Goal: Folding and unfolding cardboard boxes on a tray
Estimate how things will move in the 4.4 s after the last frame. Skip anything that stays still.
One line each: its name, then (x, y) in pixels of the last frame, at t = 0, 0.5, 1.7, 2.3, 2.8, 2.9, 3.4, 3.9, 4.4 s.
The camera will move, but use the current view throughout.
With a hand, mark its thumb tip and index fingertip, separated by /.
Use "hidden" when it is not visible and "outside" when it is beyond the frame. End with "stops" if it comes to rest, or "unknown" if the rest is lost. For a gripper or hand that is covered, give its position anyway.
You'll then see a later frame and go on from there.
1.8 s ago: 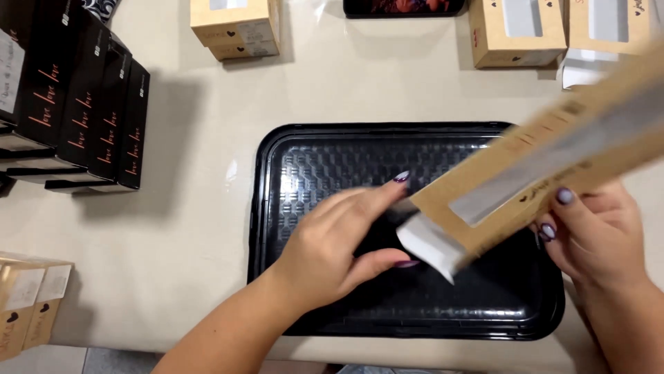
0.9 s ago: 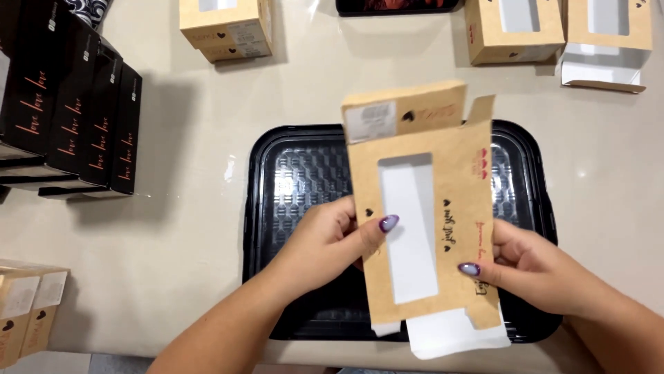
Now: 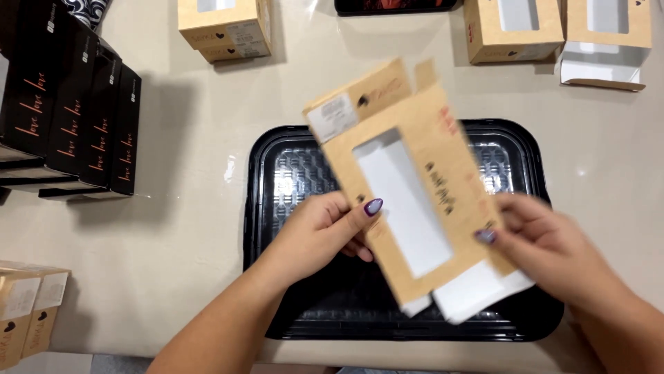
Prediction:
tan cardboard window box: (415, 195) outside outside stops
tan cardboard window box: (514, 23) (514, 23) (514, 23) outside (499, 48) (504, 69) (394, 219) (422, 168) (470, 138)
left hand: (373, 207)/(382, 225) (363, 207)/(370, 212) (370, 208)/(376, 210) (362, 211)/(372, 212) (358, 210)/(368, 210) (357, 208)/(366, 209) (335, 183)/(333, 142) (322, 169)/(320, 136) (346, 188)/(349, 150)
right hand: (488, 237)/(477, 215) (625, 63)/(627, 45) (583, 19)/outside (506, 61)/(520, 31) (510, 97)/(538, 82) (532, 124)/(555, 106) (498, 270)/(492, 248) (508, 228)/(531, 233) (548, 190)/(542, 149)

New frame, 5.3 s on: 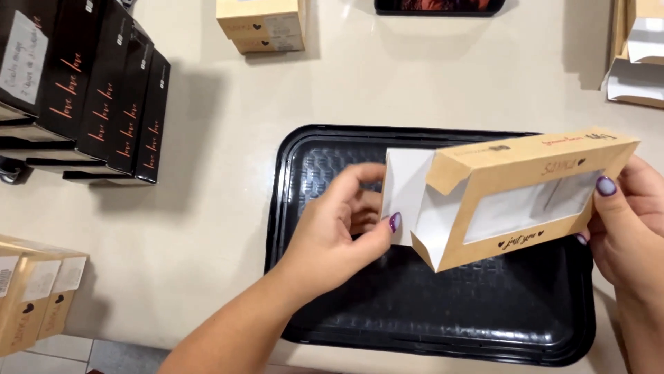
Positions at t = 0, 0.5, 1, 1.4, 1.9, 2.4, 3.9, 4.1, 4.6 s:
tan cardboard window box: (524, 197) (499, 222) (491, 234) (489, 237) (522, 191) (524, 196) (515, 215) (520, 185) (458, 205)
left hand: (394, 222)/(391, 177) (397, 216)/(385, 184) (381, 206)/(401, 191) (397, 221)/(408, 207) (420, 247)/(410, 242) (411, 228)/(424, 236) (389, 215)/(382, 224) (349, 180)/(348, 158) (442, 257)/(470, 245)
right hand: (601, 178)/(589, 152) (586, 189)/(566, 165) (575, 194)/(554, 174) (577, 200)/(562, 175) (621, 177)/(601, 158) (621, 179)/(602, 159) (603, 228)/(598, 170) (608, 223)/(610, 184) (536, 278)/(548, 259)

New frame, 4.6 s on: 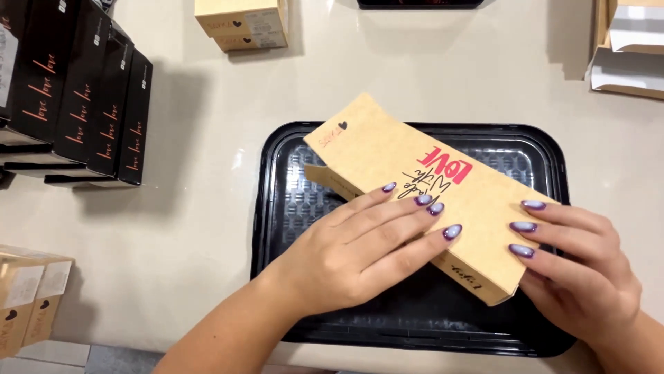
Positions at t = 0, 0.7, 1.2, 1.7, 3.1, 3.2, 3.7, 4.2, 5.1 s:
tan cardboard window box: (436, 197) (440, 202) (439, 202) (436, 203) (456, 217) (457, 217) (437, 205) (425, 199) (415, 208)
left hand: (417, 250)/(444, 236) (412, 242)/(432, 231) (412, 244)/(433, 232) (414, 244)/(434, 235) (435, 263)/(453, 252) (433, 262)/(451, 252) (420, 248)/(434, 241) (433, 246)/(443, 244) (448, 262)/(459, 252)
right hand: (517, 267)/(527, 248) (518, 267)/(556, 253) (521, 262)/(556, 249) (514, 264)/(546, 253) (542, 280)/(535, 272) (535, 280)/(531, 268) (544, 242)/(575, 227) (526, 235)/(559, 241) (492, 290)/(481, 281)

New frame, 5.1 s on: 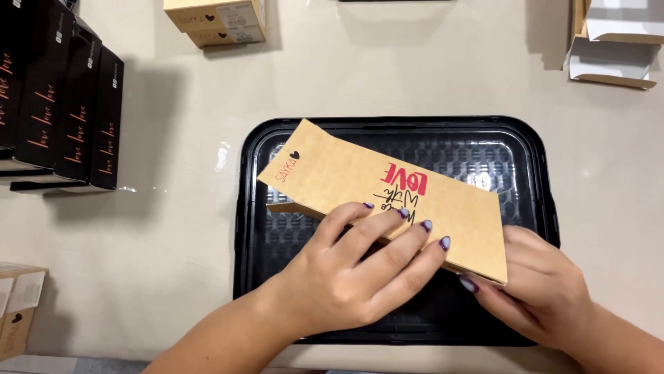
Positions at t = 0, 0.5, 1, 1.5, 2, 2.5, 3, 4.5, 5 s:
tan cardboard window box: (394, 203) (375, 196) (386, 206) (386, 217) (503, 126) (382, 198) (405, 252) outside hidden
left hand: (425, 257)/(436, 246) (410, 249)/(428, 232) (429, 255)/(446, 241) (404, 232)/(411, 224) (421, 311)/(369, 297) (355, 193)/(368, 173) (361, 193)/(388, 213) (383, 232)/(399, 231) (382, 232)/(401, 228)
right hand: (473, 282)/(462, 273) (459, 280)/(501, 235) (502, 288)/(495, 249) (506, 293)/(489, 265) (588, 211)/(566, 230) (472, 259)/(456, 245) (469, 252)/(442, 255) outside unknown

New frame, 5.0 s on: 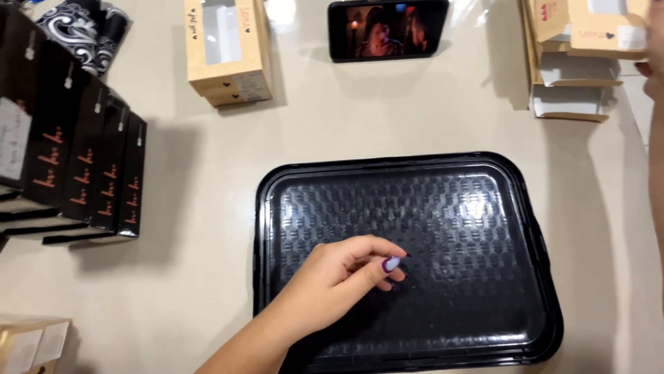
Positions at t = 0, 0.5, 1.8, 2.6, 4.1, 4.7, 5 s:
tan cardboard window box: (224, 37) (224, 37) (381, 181) (456, 198) (462, 249) (453, 259) (455, 256)
left hand: (385, 263)/(402, 259) (378, 256)/(369, 250) (306, 219)/(252, 160) (349, 237)/(349, 202) (354, 252)/(369, 223) (336, 224)/(338, 211) (353, 245)/(371, 217)

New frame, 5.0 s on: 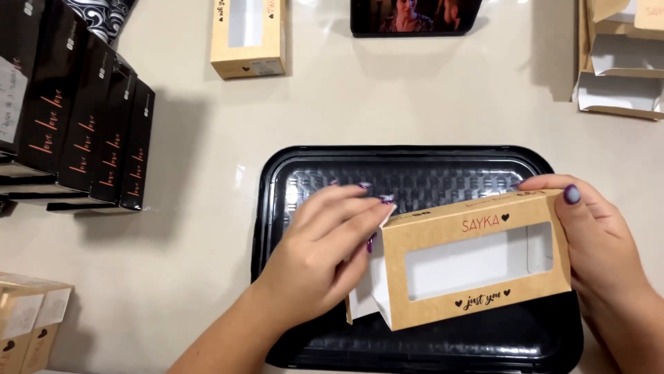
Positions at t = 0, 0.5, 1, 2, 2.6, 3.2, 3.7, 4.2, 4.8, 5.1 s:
tan cardboard window box: (472, 258) (477, 229) (491, 208) (466, 201) (428, 235) (419, 231) (417, 231) (418, 232) (405, 221) (413, 225)
left hand: (364, 239)/(385, 211) (367, 227)/(362, 191) (382, 257)/(390, 251) (370, 232)/(360, 239) (396, 248)/(411, 235) (379, 235)/(394, 224) (400, 261)/(401, 228) (399, 254)/(405, 230) (377, 244)/(386, 213) (378, 251)/(391, 219)
right hand: (563, 182)/(527, 190) (577, 177)/(547, 180) (602, 160)/(570, 167) (557, 198)/(530, 177) (525, 305)/(534, 273) (512, 260)/(540, 236) (508, 252)/(538, 237) (508, 260)/(533, 251) (543, 288)/(578, 294) (517, 294)/(521, 265)

